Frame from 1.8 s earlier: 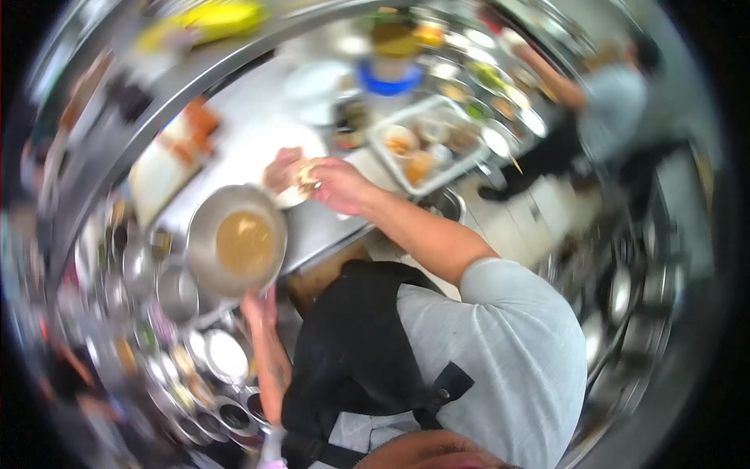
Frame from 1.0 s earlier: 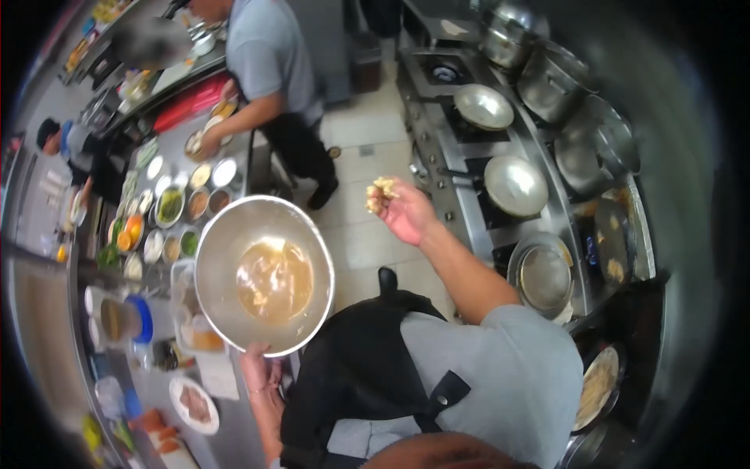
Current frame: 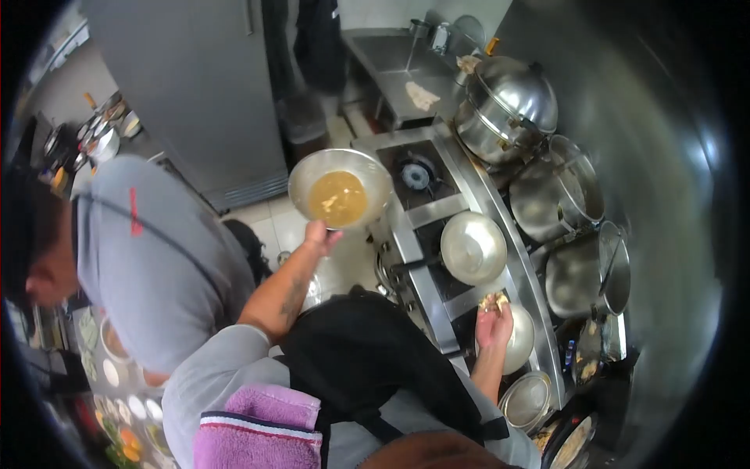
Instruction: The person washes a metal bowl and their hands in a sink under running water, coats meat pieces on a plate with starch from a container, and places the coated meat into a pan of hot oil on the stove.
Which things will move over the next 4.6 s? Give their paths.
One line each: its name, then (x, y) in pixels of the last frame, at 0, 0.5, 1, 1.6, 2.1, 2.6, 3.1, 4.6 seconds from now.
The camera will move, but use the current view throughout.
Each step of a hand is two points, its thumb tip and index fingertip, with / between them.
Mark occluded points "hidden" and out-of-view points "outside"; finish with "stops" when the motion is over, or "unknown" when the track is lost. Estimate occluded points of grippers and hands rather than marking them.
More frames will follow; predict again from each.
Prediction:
large metal mixing bowl: (340, 189) (358, 70) (389, 27) (408, 32) (414, 70) (421, 55) stops
left hand: (330, 214)/(335, 209) (345, 88)/(347, 86) (374, 37)/(373, 39) (396, 39)/(390, 30) (405, 61)/(402, 60) (437, 34)/(440, 36) (432, 40)/(435, 46) (439, 38)/(440, 43)
right hand: (503, 296)/(500, 291) (511, 203)/(507, 198) (468, 185)/(467, 186) (464, 109)/(465, 110) (435, 46)/(435, 48) (436, 44)/(435, 43) (426, 48)/(426, 53) (439, 29)/(438, 28)

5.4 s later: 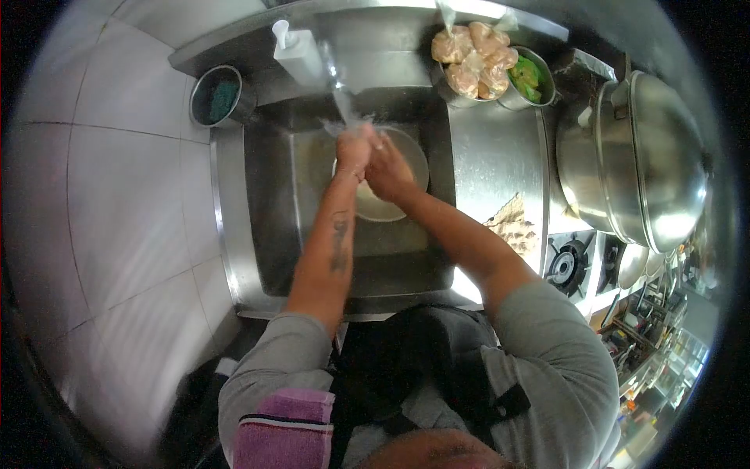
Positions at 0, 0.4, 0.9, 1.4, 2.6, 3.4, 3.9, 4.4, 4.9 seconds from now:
left hand: (365, 121)/(369, 125) (350, 117)/(362, 120) (360, 124)/(362, 126) (367, 125)/(372, 128) (339, 115)/(359, 109) (342, 118)/(358, 118) (347, 110)/(352, 110) (352, 113)/(361, 114) (344, 98)/(344, 103)
right hand: (370, 172)/(361, 149) (361, 170)/(354, 156) (359, 132)/(350, 128) (364, 147)/(370, 136) (356, 135)/(349, 131) (344, 127)/(346, 131) (348, 131)/(347, 136) (363, 128)/(354, 125) (347, 144)/(353, 139)

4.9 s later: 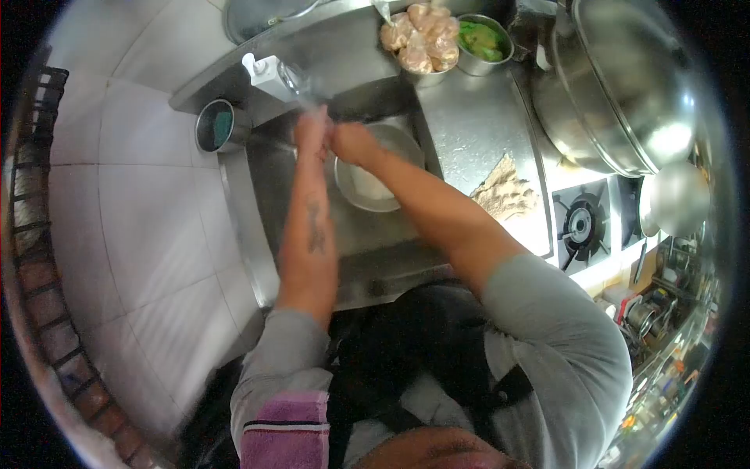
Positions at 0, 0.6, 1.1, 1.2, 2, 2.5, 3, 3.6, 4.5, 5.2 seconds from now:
left hand: (321, 105)/(324, 109) (319, 106)/(300, 97) (387, 191)/(384, 188) (434, 223)/(431, 218) (647, 267)/(649, 265) (666, 321)/(665, 324) (647, 323)/(645, 322) (646, 325)/(645, 322) (627, 344)/(626, 344) (570, 407)/(569, 405)
right hand: (329, 142)/(335, 138) (486, 241)/(483, 221) (599, 315)/(602, 309) (596, 333)/(596, 330) (583, 381)/(583, 378) (581, 398)/(578, 396) (570, 439)/(563, 444) (572, 422)/(564, 424) (527, 461)/(523, 459) outside

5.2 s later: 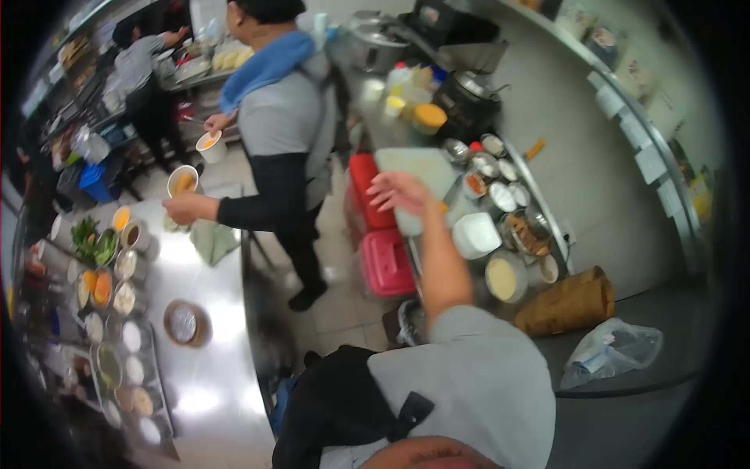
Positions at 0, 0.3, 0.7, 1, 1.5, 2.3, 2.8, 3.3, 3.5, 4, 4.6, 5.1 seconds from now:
clear plastic starch container: hidden (572, 15) (572, 15) hidden hidden outside outside hidden hidden hidden hidden hidden
round clear plastic lid: hidden hidden hidden hidden hidden outside outside outside hidden hidden (64, 355) (65, 355)
left hand: (289, 409)/(284, 403) (328, 301)/(327, 291) (331, 235)/(329, 228) (282, 272)/(277, 266) (292, 383)/(284, 381) outside outside unknown
right hand: (382, 177)/(374, 188) (412, 123)/(406, 120) (537, 3)/outside outside outside outside outside unknown

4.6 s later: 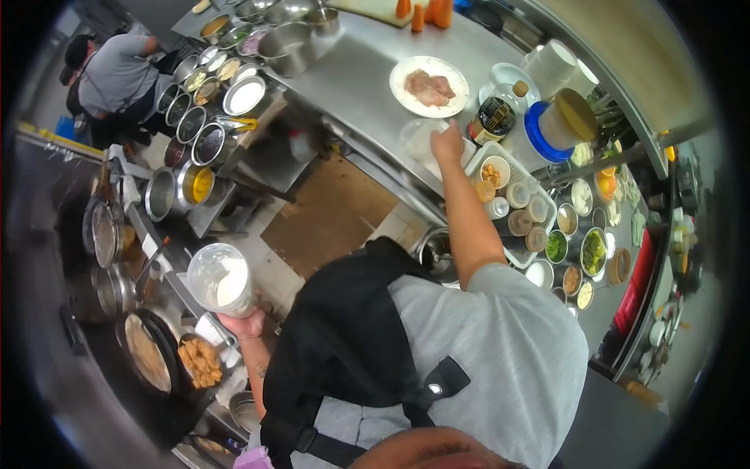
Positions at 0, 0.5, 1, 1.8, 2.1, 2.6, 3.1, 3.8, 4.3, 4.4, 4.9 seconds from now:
clear plastic starch container: (223, 281) (202, 166) (296, 46) (350, 41) (353, 40) (356, 46) (352, 44) (350, 43) (340, 41) (338, 40) (320, 45)
round clear plastic lid: (424, 140) (427, 143) (427, 143) (427, 143) (427, 143) (427, 143) (427, 143) (427, 143) (433, 112) (434, 91) (314, 13)
left hand: (216, 295)/(233, 271) (184, 179)/(203, 162) (268, 49)/(278, 42) (321, 34)/(325, 29) (326, 33)/(328, 27) (321, 38)/(324, 33) (320, 37)/(323, 33) (317, 35)/(319, 32) (307, 38)/(318, 41) (306, 38)/(322, 44) (298, 54)/(326, 56)
right hand: (435, 125)/(444, 116) (441, 100)/(443, 105) (415, 90)/(435, 88) (449, 122)/(460, 114) (452, 123)/(461, 115) (449, 124)/(457, 117) (449, 126)/(457, 116) (451, 135)/(456, 130) (457, 116)/(459, 121) (456, 94)/(459, 99) (325, 18)/(326, 13)

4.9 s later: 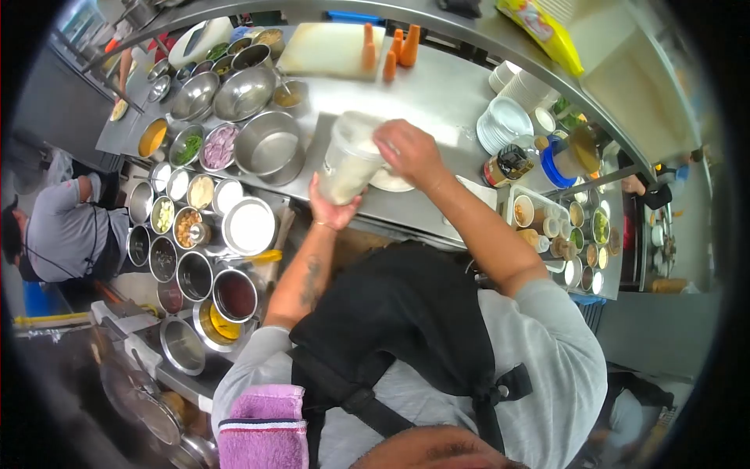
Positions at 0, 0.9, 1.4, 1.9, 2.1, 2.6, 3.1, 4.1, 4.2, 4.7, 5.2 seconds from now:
clear plastic starch container: (350, 159) (444, 227) (631, 297) (624, 288) (632, 256) (654, 227) hidden hidden hidden hidden hidden
round clear plastic lid: (362, 135) (460, 215) (628, 297) (631, 285) (638, 252) (660, 224) hidden hidden hidden hidden hidden
round white plate: (393, 172) (393, 172) (393, 172) (393, 172) (393, 172) (393, 172) (393, 172) (360, 162) (332, 184) (268, 438) outside
raw meat pieces: (396, 155) (396, 155) (396, 155) (396, 155) (396, 155) (396, 155) (396, 155) (360, 166) (334, 187) (266, 422) outside
left hand: (314, 170)/(345, 162) (390, 200)/(415, 200) (582, 259)/(578, 238) (485, 292)/(492, 274) (430, 321)/(430, 306) (361, 372)/(356, 364) (327, 308)/(324, 299) (347, 198)/(346, 190) (327, 228)/(322, 217) (299, 453)/(287, 448) outside
right hand: (380, 140)/(381, 134) (460, 220)/(474, 182) (631, 286)/(625, 282) (630, 291)/(624, 293) (636, 261)/(630, 260) (618, 236)/(619, 226) (396, 152)/(390, 140) (378, 146)/(361, 134) (354, 158)/(330, 152) (246, 420)/(235, 435) outside

